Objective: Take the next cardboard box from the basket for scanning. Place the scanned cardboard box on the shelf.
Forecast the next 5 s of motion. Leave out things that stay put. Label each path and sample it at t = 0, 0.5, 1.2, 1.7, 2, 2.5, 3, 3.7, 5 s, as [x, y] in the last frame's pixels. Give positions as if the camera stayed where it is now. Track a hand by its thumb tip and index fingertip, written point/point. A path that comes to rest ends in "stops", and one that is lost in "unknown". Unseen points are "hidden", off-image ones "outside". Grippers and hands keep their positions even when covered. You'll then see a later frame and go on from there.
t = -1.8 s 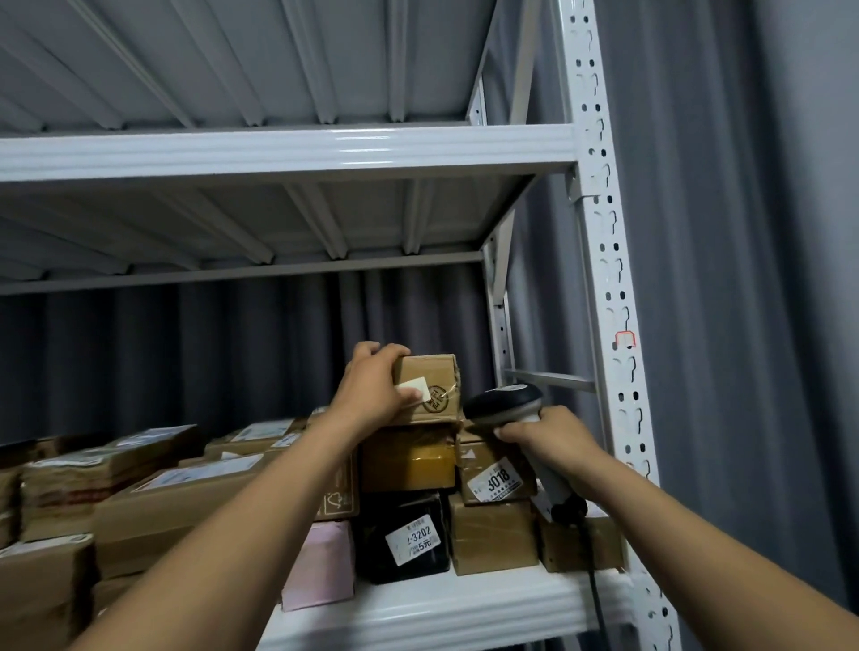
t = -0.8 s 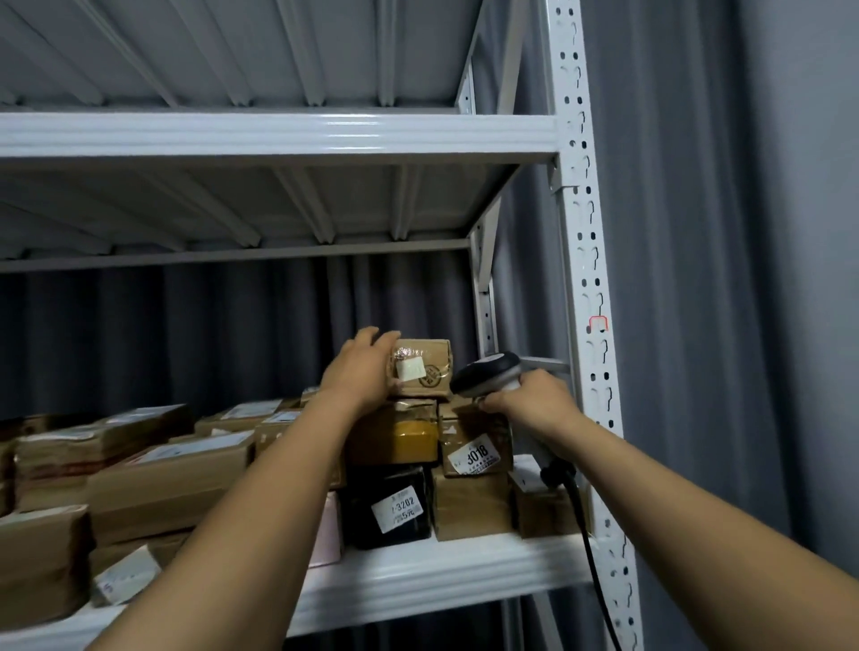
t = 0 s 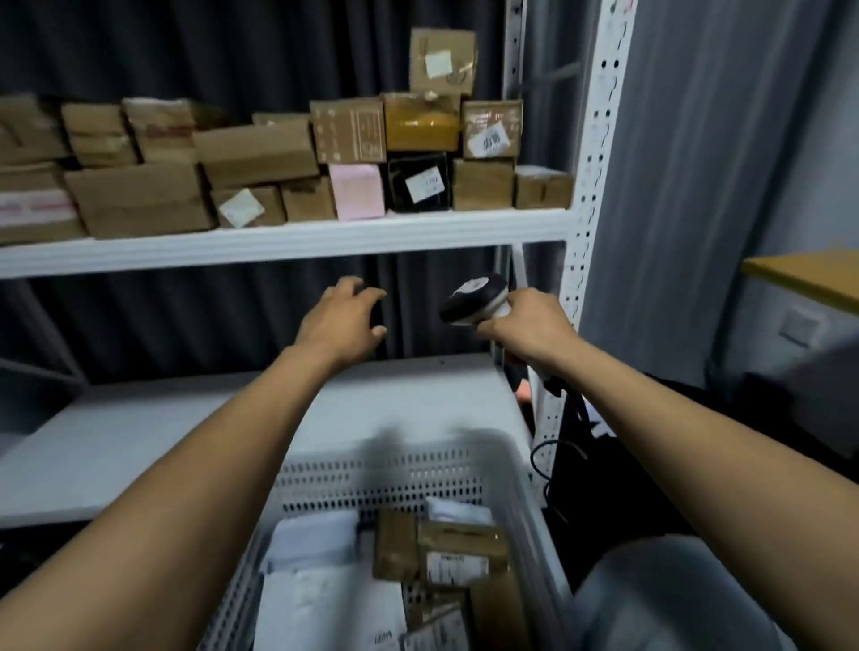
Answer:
black and gray barcode scanner: [483, 305] [508, 469] [498, 462] [485, 453] [485, 438] [514, 423] [520, 419] [493, 441] [516, 324]
cardboard box with shipping label and 3202 sticker: [462, 553] [462, 553] [478, 548] [476, 540] [464, 515] [473, 481] [477, 472] [413, 493] [418, 361]
left hand: [382, 326]/[378, 288] [426, 524]/[424, 489] [460, 564]/[447, 520] [458, 563]/[441, 518] [450, 519]/[424, 491] [422, 481]/[415, 480] [465, 503]/[414, 467] [403, 524]/[347, 487] [387, 347]/[357, 354]
right hand: [482, 327]/[495, 334] [509, 492]/[521, 490] [500, 477]/[516, 479] [486, 466]/[497, 472] [483, 453]/[491, 455] [498, 436]/[500, 430] [500, 428]/[506, 428] [492, 462]/[500, 468] [498, 345]/[502, 351]

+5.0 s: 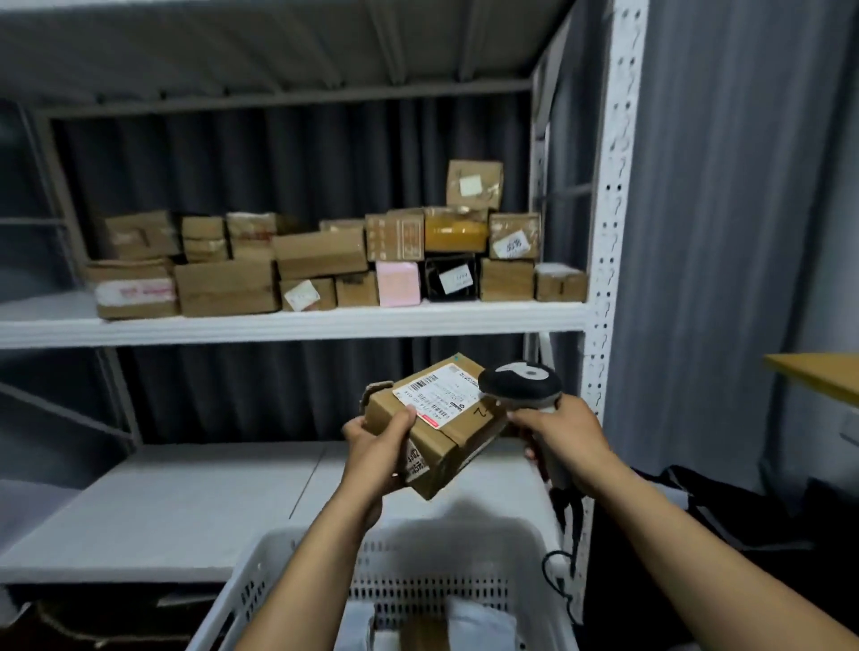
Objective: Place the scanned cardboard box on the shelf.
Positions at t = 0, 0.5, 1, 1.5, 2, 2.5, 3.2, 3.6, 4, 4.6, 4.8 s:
black and gray barcode scanner: [529, 396] [535, 213] [509, 148] [494, 157] [504, 153] [491, 169] [486, 169] [488, 171] [524, 189] [542, 191] [543, 191]
cardboard box with shipping label and 3202 sticker: [436, 423] [415, 250] [393, 167] [402, 180] [404, 187] [410, 185] [415, 177] [418, 179] [403, 183] stops
cardboard box with 3018 sticker: [514, 236] [514, 236] [514, 236] [514, 236] [514, 236] [514, 236] [514, 236] [514, 236] [514, 236] [525, 222] [524, 225]
left hand: [412, 409]/[385, 415] [382, 205]/[344, 210] [375, 121]/[349, 143] [396, 149]/[367, 163] [405, 184]/[389, 157] [412, 175]/[393, 154] [440, 166]/[406, 154] [440, 179]/[413, 146] [460, 209]/[462, 184] [454, 219]/[452, 193] [459, 217]/[455, 191]
right hand: [512, 415]/[515, 420] [513, 229]/[517, 235] [491, 163]/[496, 168] [480, 167]/[488, 174] [489, 162]/[498, 169] [478, 174]/[480, 169] [470, 175]/[470, 174] [471, 175]/[473, 176] [499, 189]/[506, 198] [524, 194]/[526, 191] [522, 192]/[523, 191]

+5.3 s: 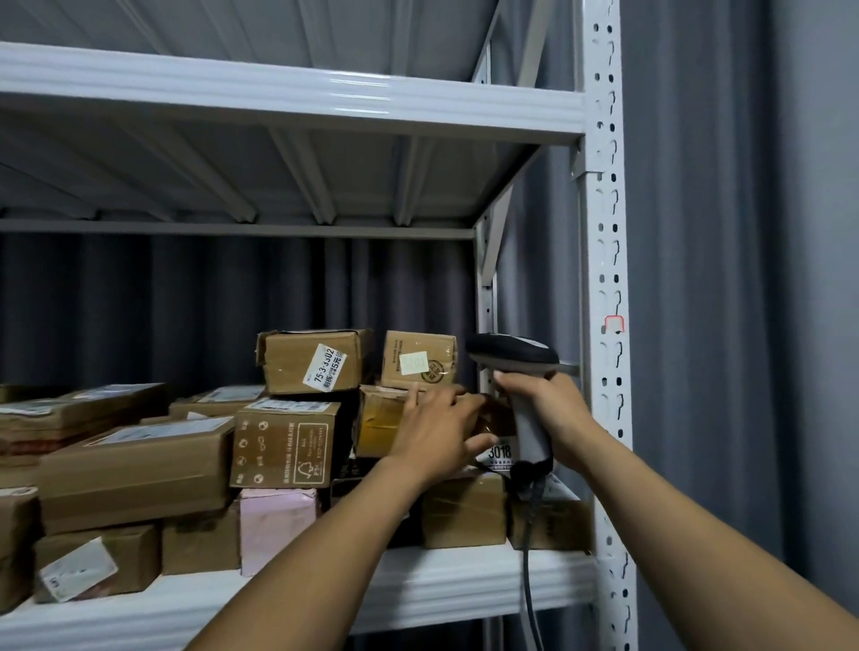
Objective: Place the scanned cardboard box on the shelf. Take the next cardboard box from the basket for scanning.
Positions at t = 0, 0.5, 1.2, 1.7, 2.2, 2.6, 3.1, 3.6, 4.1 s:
black and gray barcode scanner: [522, 380] [540, 385] [527, 410] [508, 420] [528, 416] [534, 570] outside outside outside
cardboard box with 3018 sticker: [495, 438] [509, 440] [472, 435] stops
yellow taped box: [385, 421] [385, 421] [415, 425] [400, 426] [402, 422] [387, 424] stops
left hand: [495, 431]/[484, 387] [501, 432]/[501, 389] [429, 401]/[407, 362] [396, 414]/[388, 376] [391, 426]/[385, 379] [357, 576]/[341, 508] outside outside unknown
right hand: [492, 378]/[490, 373] [512, 387]/[511, 379] [498, 403]/[490, 413] [480, 416]/[477, 418] [496, 417]/[498, 417] [491, 601]/[496, 599] outside outside outside

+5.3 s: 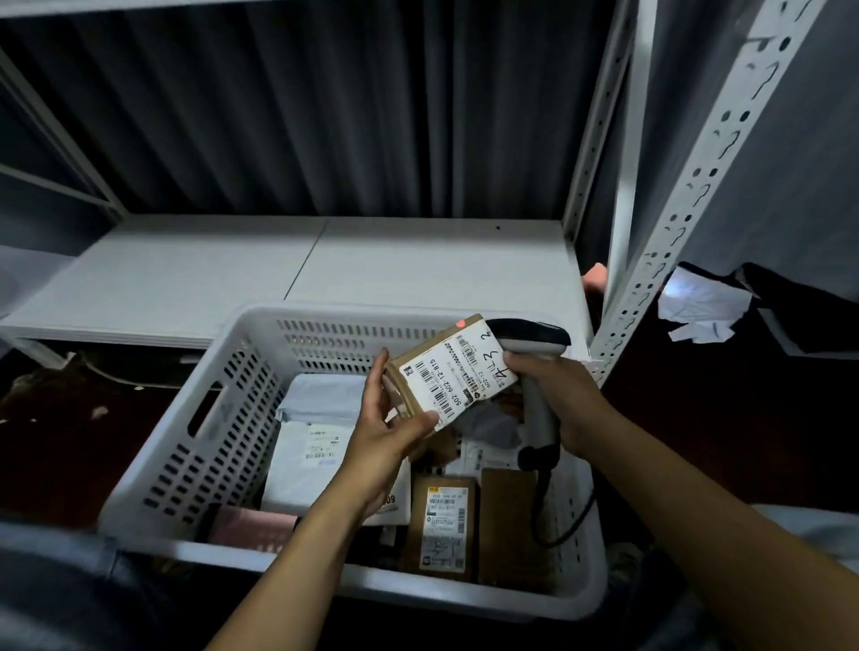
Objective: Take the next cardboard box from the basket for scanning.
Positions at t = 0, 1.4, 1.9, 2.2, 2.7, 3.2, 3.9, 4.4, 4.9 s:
black and gray barcode scanner: [536, 362] [463, 386] [504, 313] [508, 93] hidden hidden outside outside outside
small taped cardboard box with handwritten label: [450, 372] [398, 420] [364, 344] [288, 116] hidden hidden outside outside outside
left hand: [429, 421]/[395, 353] [365, 404]/[357, 385] [312, 304]/[323, 316] [233, 99]/[278, 128] outside outside outside outside outside
right hand: [503, 356]/[497, 359] [484, 416]/[487, 407] [489, 350]/[499, 357] [466, 137]/[476, 146] unknown

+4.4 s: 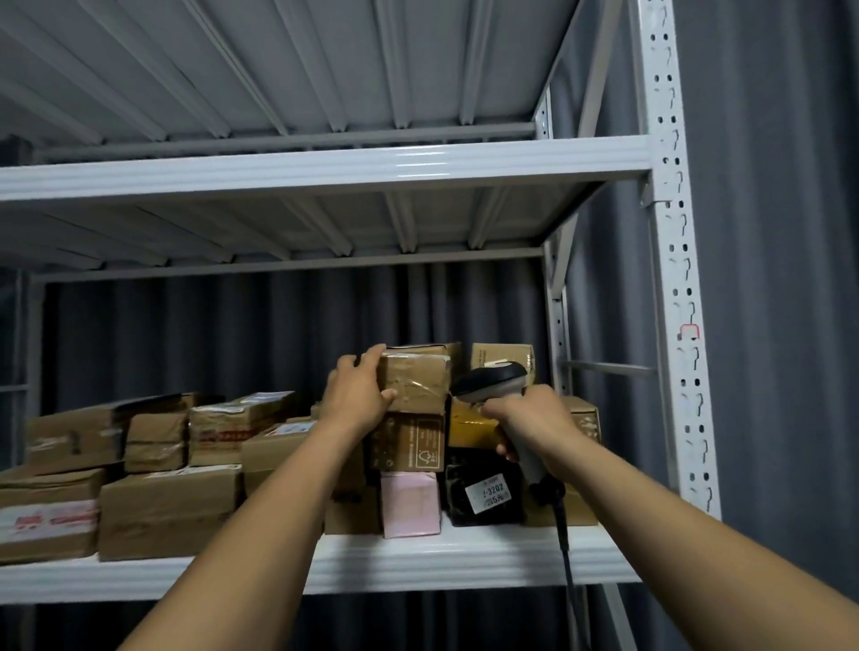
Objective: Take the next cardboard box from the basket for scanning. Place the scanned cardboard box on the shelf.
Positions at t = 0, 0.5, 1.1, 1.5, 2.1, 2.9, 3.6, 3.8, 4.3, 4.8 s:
black and gray barcode scanner: [499, 395] [507, 567] outside outside outside outside outside outside outside outside
small taped cardboard box with handwritten label: [413, 381] [397, 373] stops
left hand: [394, 388]/[381, 342] [408, 572]/[399, 504] outside outside outside outside outside outside outside outside
right hand: [482, 412]/[491, 416] [511, 609]/[530, 621] outside outside outside outside outside outside outside outside

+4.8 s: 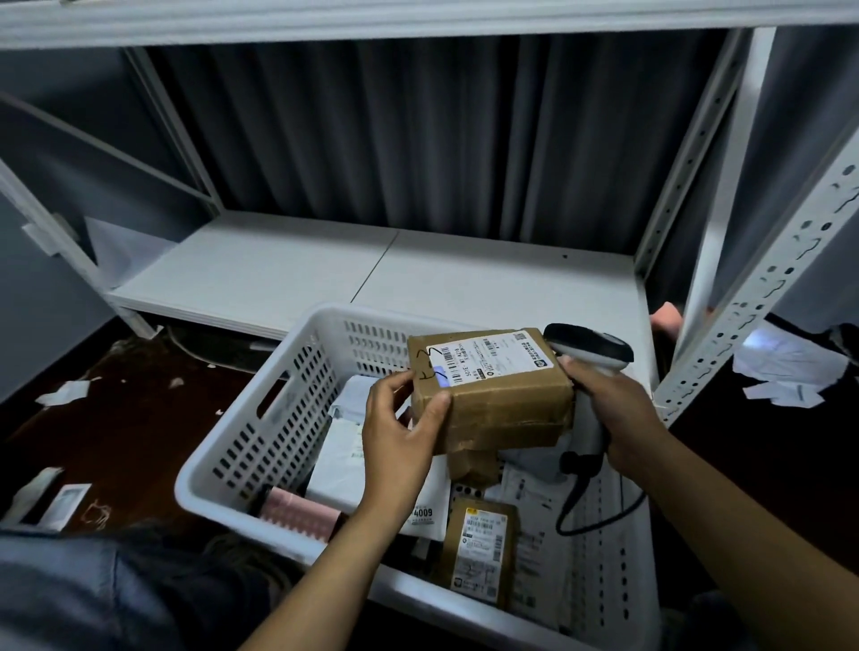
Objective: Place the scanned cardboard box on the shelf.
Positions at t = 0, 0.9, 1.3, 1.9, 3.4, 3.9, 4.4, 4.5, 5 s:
black and gray barcode scanner: [588, 372] [525, 376] [527, 374] [539, 367] outside outside outside outside outside
long cardboard box with blue-marked label: [490, 389] [420, 384] [418, 390] [435, 392] hidden outside outside hidden hidden
left hand: [445, 391]/[419, 368] [403, 370]/[379, 342] [407, 381]/[386, 341] [415, 379]/[401, 344] outside outside outside outside outside
right hand: [561, 355]/[557, 357] [512, 400]/[517, 409] [530, 405]/[539, 412] [541, 399]/[554, 410] outside outside outside outside outside

